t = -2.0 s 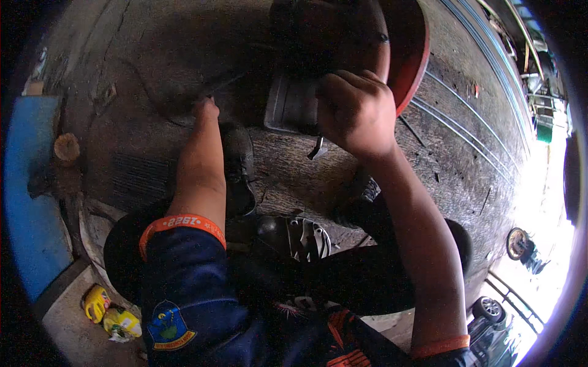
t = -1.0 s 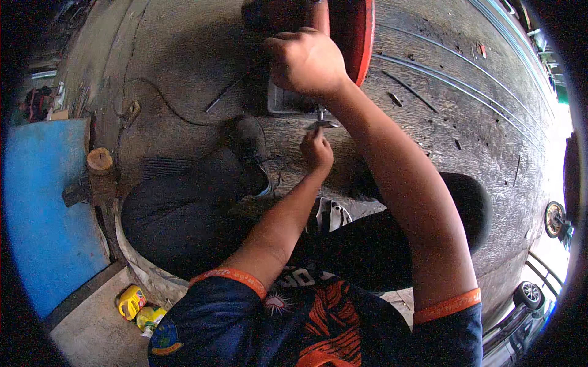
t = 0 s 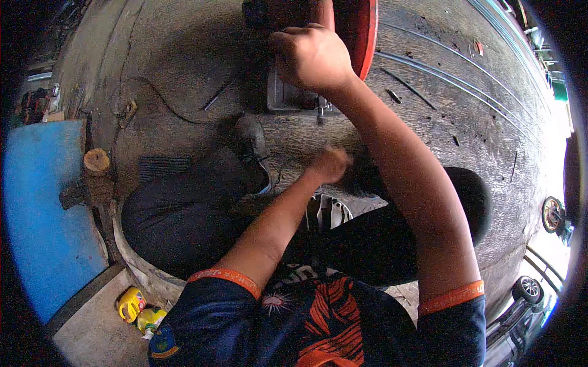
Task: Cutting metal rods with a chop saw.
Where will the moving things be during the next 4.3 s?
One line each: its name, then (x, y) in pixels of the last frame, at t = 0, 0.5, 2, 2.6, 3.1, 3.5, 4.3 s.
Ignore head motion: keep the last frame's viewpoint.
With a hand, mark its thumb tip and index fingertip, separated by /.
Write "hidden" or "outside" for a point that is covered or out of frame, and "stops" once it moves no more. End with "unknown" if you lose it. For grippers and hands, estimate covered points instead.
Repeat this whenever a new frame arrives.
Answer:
red chop saw: (319, 30) (319, 30) outside outside outside outside outside
left hand: (343, 164)/(342, 157) (342, 146)/(341, 134) (349, 140)/(347, 146) (323, 125)/(309, 116) (320, 115)/(328, 119) (327, 119)/(326, 118) (300, 117)/(309, 118)
right hand: (285, 58)/(281, 45) (288, 60)/(281, 44) outside outside outside outside (319, 135)/(336, 117)

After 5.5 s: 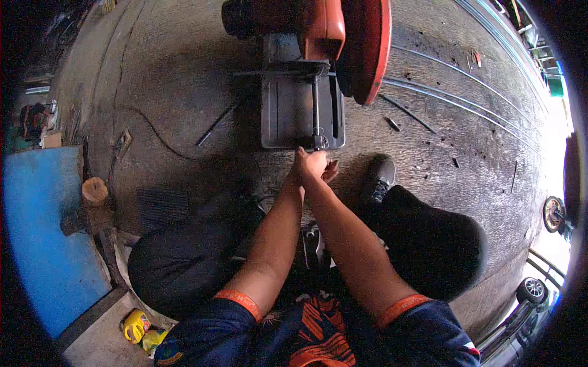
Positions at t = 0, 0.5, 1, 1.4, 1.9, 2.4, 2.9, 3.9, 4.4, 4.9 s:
red chop saw: (317, 32) (317, 32) (317, 32) (317, 32) (317, 32) (317, 32) (318, 17) (326, 3) (315, 32) (309, 45)
left hand: (298, 162)/(309, 166) (306, 156)/(315, 158) (316, 157)/(323, 156) (315, 154)/(323, 153) (312, 159)/(318, 161) outside outside outside outside (329, 19)/(314, 11)
right hand: (300, 148)/(315, 157) (310, 158)/(315, 157) (310, 157)/(314, 153) (313, 155)/(313, 155) (313, 159)/(314, 158) (394, 50)/(396, 50) outside outside (360, 1)/outside (363, 32)/(378, 5)

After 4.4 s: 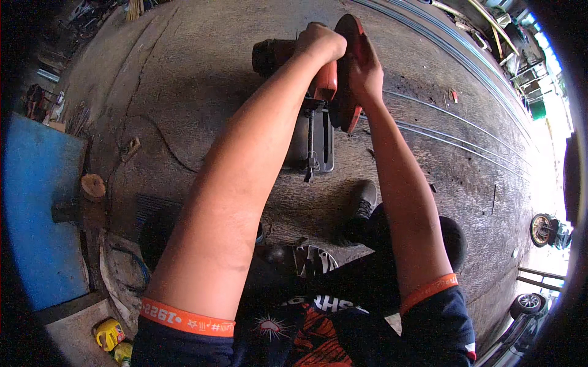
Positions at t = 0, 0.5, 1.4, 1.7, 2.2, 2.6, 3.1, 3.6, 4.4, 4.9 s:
red chop saw: (320, 72) (315, 80) (316, 87) stops
left hand: (333, 46)/(322, 42) (329, 64)/(319, 57) (330, 85)/(312, 71) (326, 87)/(311, 73) (326, 93)/(311, 77) (326, 94)/(309, 78) (327, 97)/(310, 81) stops
right hand: (351, 51)/(363, 32) (351, 74)/(363, 54) (347, 90)/(360, 70) (347, 94)/(360, 73) (347, 99)/(361, 77) (346, 101)/(360, 79) (346, 103)/(359, 81) (345, 104)/(358, 82) (343, 105)/(360, 82) (340, 106)/(358, 83)

